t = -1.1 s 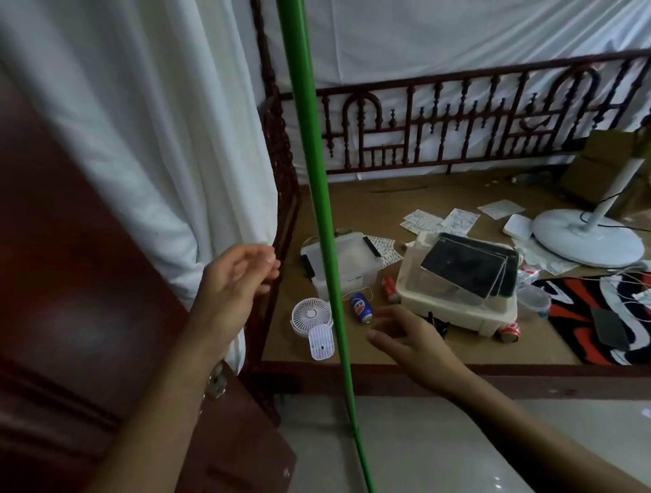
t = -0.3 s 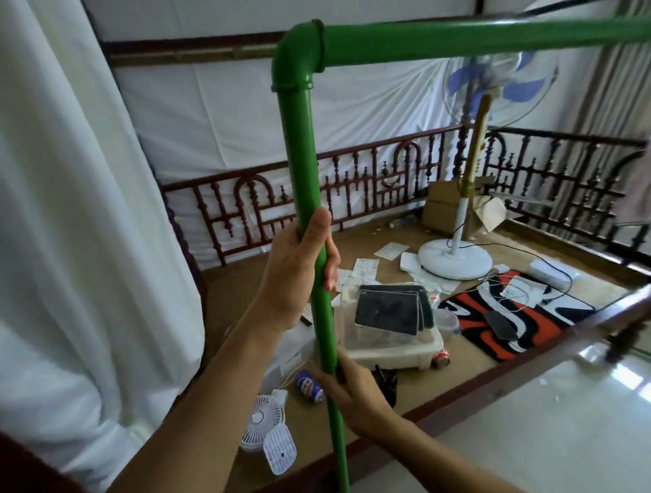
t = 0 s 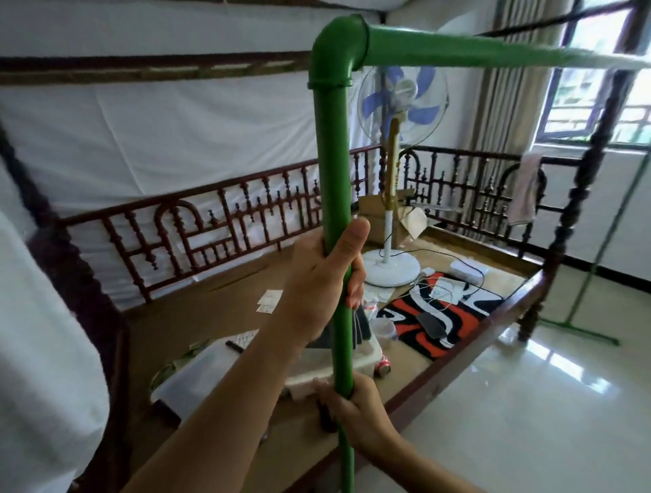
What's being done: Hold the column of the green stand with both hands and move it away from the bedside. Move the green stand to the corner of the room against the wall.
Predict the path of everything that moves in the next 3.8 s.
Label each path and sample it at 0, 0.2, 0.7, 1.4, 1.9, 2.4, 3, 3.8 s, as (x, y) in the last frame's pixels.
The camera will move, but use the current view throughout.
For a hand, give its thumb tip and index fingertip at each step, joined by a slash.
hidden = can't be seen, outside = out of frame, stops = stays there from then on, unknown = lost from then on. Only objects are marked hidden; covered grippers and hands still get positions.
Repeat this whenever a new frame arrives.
green pipe stand: (342, 305) (418, 298) (569, 269) (650, 232) outside outside outside outside
left hand: (367, 229)/(360, 266) (459, 211)/(445, 249) (627, 200)/(616, 220) outside outside outside outside outside
right hand: (316, 382)/(319, 397) (378, 358)/(392, 378) (509, 328)/(518, 341) (597, 281)/(601, 289) outside outside outside outside

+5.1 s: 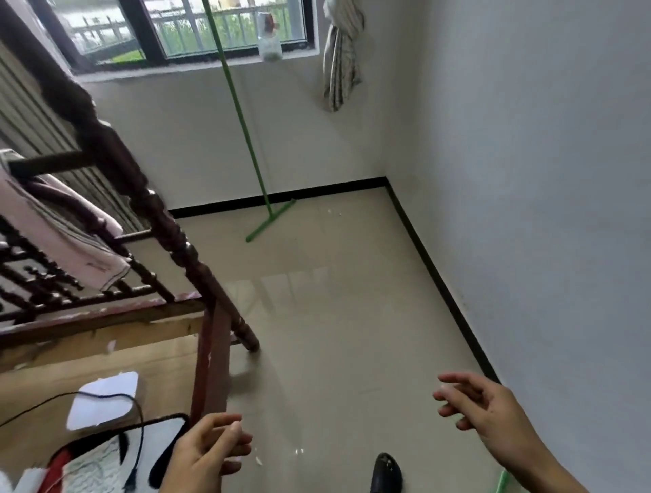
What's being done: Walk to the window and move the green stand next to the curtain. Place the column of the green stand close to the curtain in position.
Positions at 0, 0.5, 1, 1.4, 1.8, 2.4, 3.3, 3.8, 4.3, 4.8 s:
green pipe stand: (232, 92) (232, 92) (232, 92) (232, 92) (232, 92) (232, 92) (296, 69) (326, 72) (367, 66) (394, 65)
left hand: (238, 426)/(246, 423) (230, 276)/(235, 274) (208, 170)/(212, 167) (186, 141)/(189, 138) (160, 119)/(162, 117) (175, 56)/(177, 56) outside/(223, 5) outside outside outside
right hand: (443, 391)/(438, 382) (357, 236)/(354, 233) (297, 158)/(294, 154) (265, 115)/(262, 112) (227, 97)/(226, 94) (223, 78)/(222, 75) (225, 46)/(238, 60) (273, 49)/(279, 56) (321, 45)/(322, 48) (356, 38)/(361, 43)

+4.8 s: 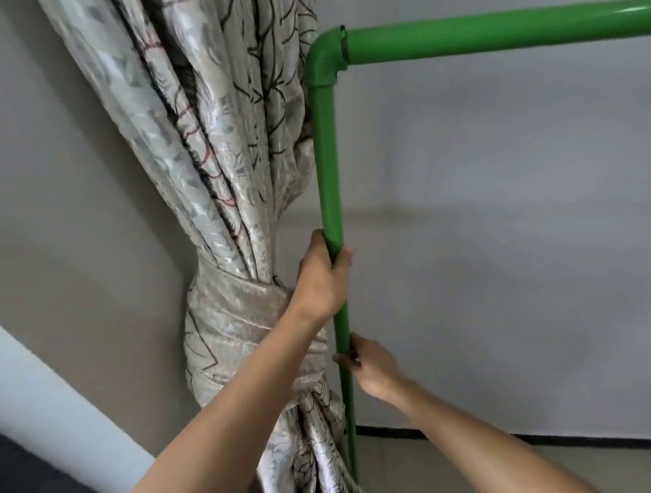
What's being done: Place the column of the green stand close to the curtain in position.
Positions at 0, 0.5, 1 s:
left hand: (347, 244)/(343, 246) (336, 231)/(330, 232) (336, 269)/(321, 244)
right hand: (332, 352)/(340, 348) (324, 341)/(332, 336) (323, 355)/(329, 350)

